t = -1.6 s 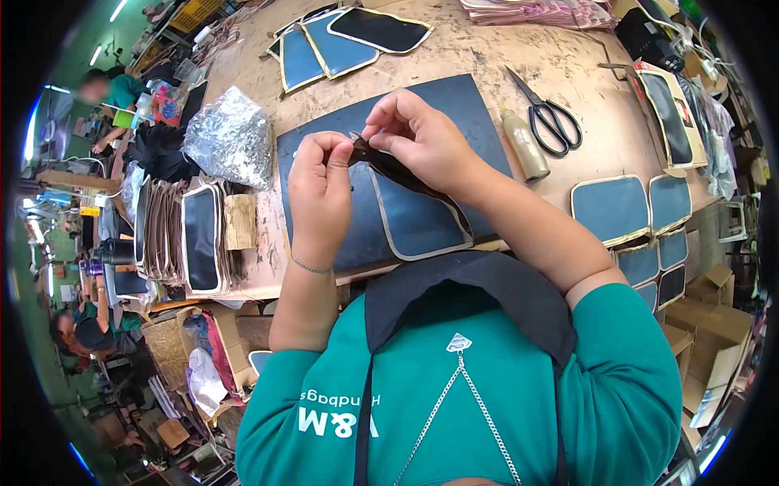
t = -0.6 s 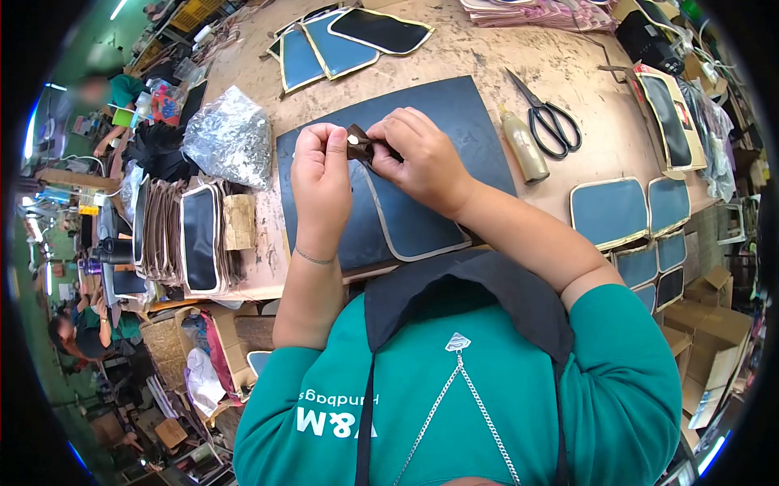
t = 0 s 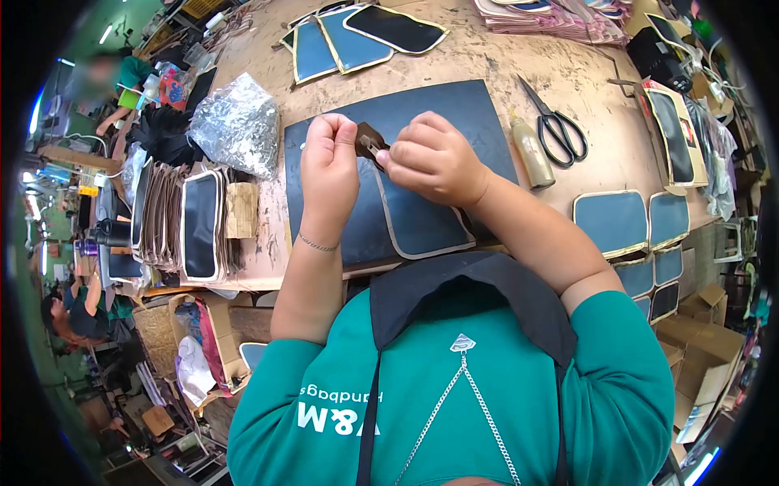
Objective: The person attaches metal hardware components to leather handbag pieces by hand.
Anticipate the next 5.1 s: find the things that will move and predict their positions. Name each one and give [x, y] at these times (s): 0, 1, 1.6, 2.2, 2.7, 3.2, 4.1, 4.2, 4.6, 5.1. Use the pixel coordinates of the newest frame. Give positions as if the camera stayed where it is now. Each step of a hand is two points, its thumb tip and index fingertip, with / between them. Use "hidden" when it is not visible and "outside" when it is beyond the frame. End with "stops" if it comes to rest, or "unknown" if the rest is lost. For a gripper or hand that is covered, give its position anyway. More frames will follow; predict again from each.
blue leather zip pouch: [420, 211] [405, 113] [399, 97] [408, 99] stops
black leather zip pouch: [201, 226] [201, 226] [201, 226] [201, 226] [195, 221] [199, 233] [403, 198] [403, 205] [404, 205] [446, 206]
left hand: [347, 121]/[351, 130] [271, 148]/[260, 143] [215, 207]/[204, 205] [221, 211]/[209, 207] [211, 215]/[209, 212] [191, 212]/[179, 215] [384, 155]/[364, 129] [388, 157]/[372, 129] [361, 124]/[364, 115] [446, 143]/[418, 110]
right hand: [390, 165]/[391, 167] [458, 90]/[430, 63] [435, 126]/[430, 96] [443, 174]/[432, 136] [442, 187]/[428, 148] [424, 218]/[379, 206] outside outside [452, 451]/[429, 476] [420, 112]/[420, 102]

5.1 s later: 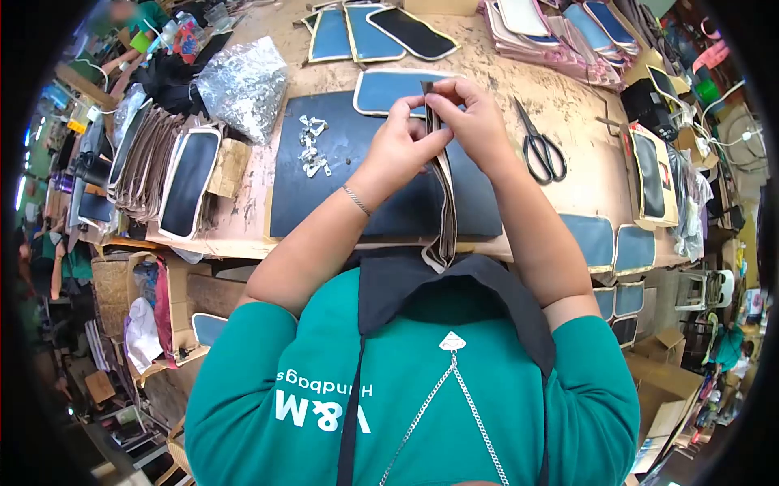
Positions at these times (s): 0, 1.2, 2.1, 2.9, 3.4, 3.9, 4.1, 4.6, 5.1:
black leather zip pouch: [439, 182] [446, 182] [443, 185] [417, 153] [432, 194] [436, 191] [433, 192] [439, 194] [436, 186]
silver zipper slider: hidden hidden hidden hidden hidden [328, 103] [416, 110] [433, 123] [437, 101]
left hand: [446, 132]/[425, 101] [416, 101]/[414, 99] [420, 97]/[419, 93] [374, 74]/[380, 78] [317, 111]/[321, 99] [330, 110]/[325, 109] [397, 114]/[399, 108] [428, 128]/[428, 122] [435, 113]/[433, 104]
right hand: [429, 101]/[430, 94] [426, 101]/[426, 96] [428, 99]/[433, 95] [435, 203]/[441, 188] [420, 124]/[422, 107] [441, 120]/[435, 113] [433, 127]/[435, 110] [435, 138]/[434, 121] [441, 103]/[438, 91]

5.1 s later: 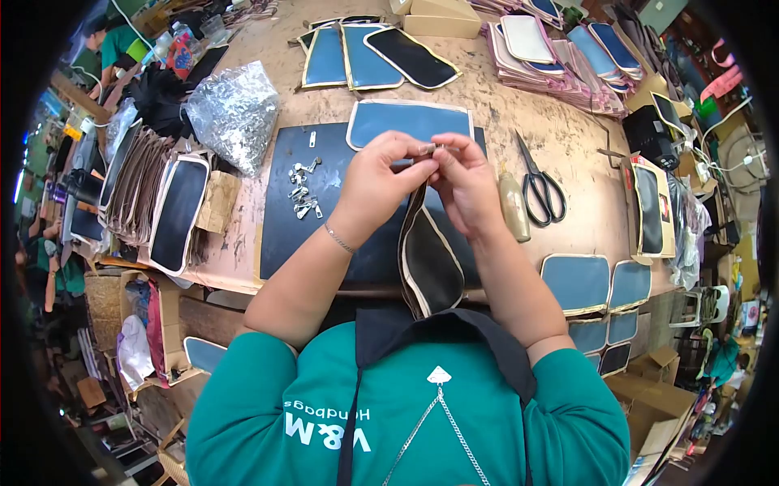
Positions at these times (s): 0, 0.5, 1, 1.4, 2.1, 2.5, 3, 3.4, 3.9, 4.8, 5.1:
black leather zip pouch: [430, 249] [430, 221] [430, 245] [431, 249] [410, 247] stops
silver zipper slider: [435, 149] [445, 158] [443, 197] [437, 185] [425, 159] [417, 142] [420, 143] [423, 150] [413, 144] stops
left hand: [432, 164]/[431, 153] [399, 116]/[404, 119] [426, 149]/[424, 149] [417, 146]/[414, 128] [411, 153]/[410, 142] [409, 148]/[401, 132] [406, 151]/[393, 136] [409, 157]/[397, 146] [400, 148]/[404, 135] [408, 153]/[410, 142] [406, 156]/[399, 147]
right hand: [439, 152]/[437, 137] [450, 163]/[444, 144] [458, 158]/[456, 147] [428, 209]/[430, 182] [462, 197]/[461, 191] [428, 150]/[429, 142] [427, 149]/[427, 142] [432, 154]/[431, 143] [418, 153]/[419, 144] [420, 155]/[429, 151] [419, 155]/[432, 141]

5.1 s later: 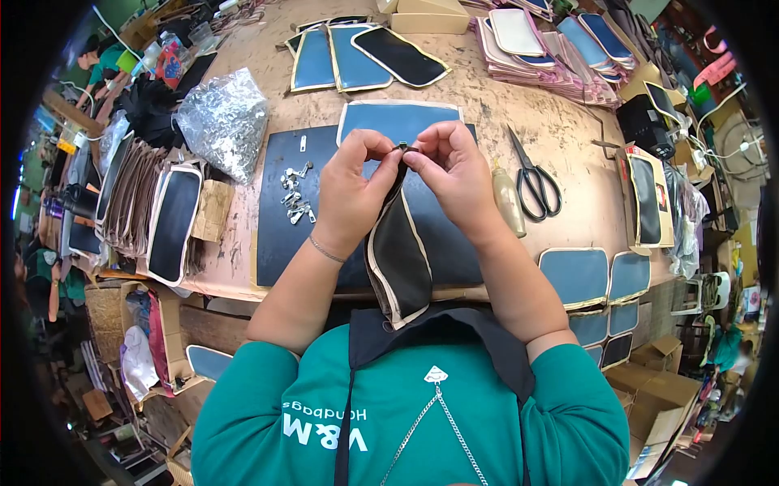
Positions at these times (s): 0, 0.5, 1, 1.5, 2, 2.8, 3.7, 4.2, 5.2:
black leather zip pouch: [398, 249] [397, 251] [396, 251] [397, 251] [397, 253] [397, 249] [401, 252] [400, 253] [457, 222]
silver zipper slider: [404, 147] [402, 149] [395, 152] [401, 153] [407, 154] [399, 151] [408, 145] [397, 159] [458, 140]
left hand: [395, 158]/[388, 150] [394, 157]/[386, 153] [392, 161]/[374, 164] [395, 162]/[381, 166] [397, 163]/[379, 169] [390, 157]/[389, 141] [396, 146]/[396, 147] [395, 145]/[396, 159] [418, 118]/[421, 128]
right hand: [407, 156]/[420, 142] [406, 159]/[407, 143] [412, 160]/[404, 147] [414, 162]/[410, 153] [412, 161]/[411, 145] [402, 160]/[397, 151] [405, 168]/[411, 144] [414, 190]/[410, 169] [473, 169]/[498, 166]

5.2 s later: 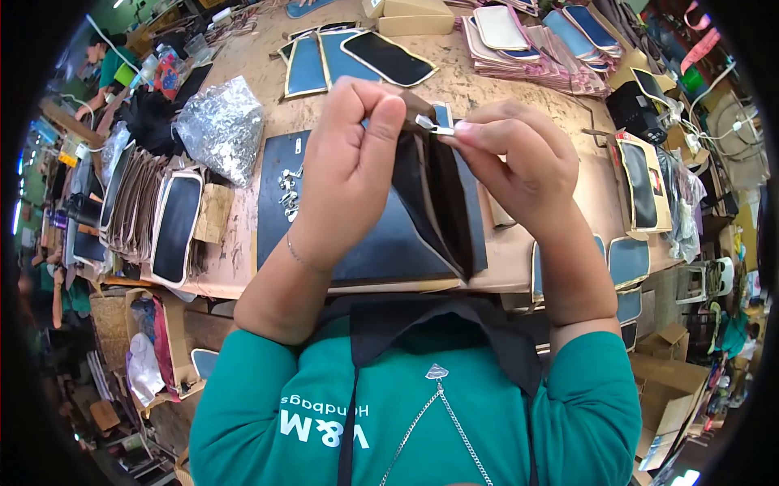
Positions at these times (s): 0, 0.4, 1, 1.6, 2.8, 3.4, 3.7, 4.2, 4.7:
black leather zip pouch: [436, 200] [415, 273] [415, 280] [353, 220] [368, 300] [361, 270] [373, 208] [391, 128] [402, 135]
black and blue leather zip pouch: [177, 228] [177, 228] [177, 228] [177, 228] [177, 228] [177, 228] [177, 228] [174, 228] [246, 161]
black scissors: [519, 164] [519, 164] [519, 164] [519, 164] [485, 276] [563, 176] [558, 183] stops
silver zipper slider: [432, 125] [399, 280] [459, 283] hidden hidden hidden hidden hidden hidden
left hand: [393, 107]/[397, 117] [385, 287]/[375, 296] [367, 283]/[356, 296] [346, 111]/[361, 126] [428, 241]/[424, 248] [401, 175]/[398, 183] [360, 106]/[354, 115] [205, 187]/[183, 185] [275, 199]/[275, 168]
right hand: [449, 151]/[471, 146] [416, 282]/[426, 275] [463, 277]/[474, 275] [474, 202]/[468, 192] [482, 314]/[492, 284] [560, 191]/[580, 184] [475, 185]/[483, 152] [438, 114]/[420, 96] [370, 156]/[357, 139]

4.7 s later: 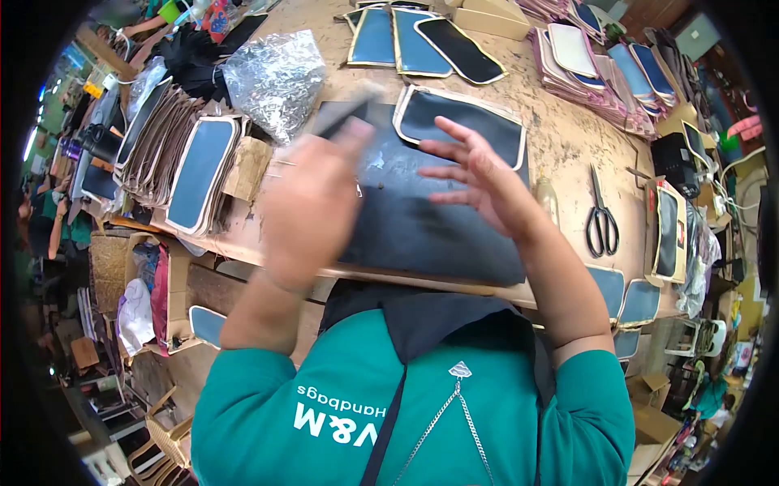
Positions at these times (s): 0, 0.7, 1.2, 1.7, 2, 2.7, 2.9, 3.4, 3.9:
black and blue leather zip pouch: [341, 122] [474, 247] [459, 251] [464, 241] [489, 250] [497, 253] [494, 259] [457, 262] [430, 247]
left hand: [346, 171]/[355, 137] [496, 149]/[501, 135] [479, 147]/[476, 147] [475, 137]/[480, 131] [474, 129]/[480, 128] [464, 136]/[467, 136] [480, 143]/[482, 142] [502, 198]/[504, 185] [495, 254]/[501, 246]
right hand: [464, 152]/[439, 128] [481, 150]/[466, 132] [494, 133]/[489, 137] [470, 205]/[490, 147] [490, 199]/[481, 150] [495, 199]/[474, 156] [481, 204]/[474, 183] [452, 340]/[468, 323] [410, 194]/[411, 181]

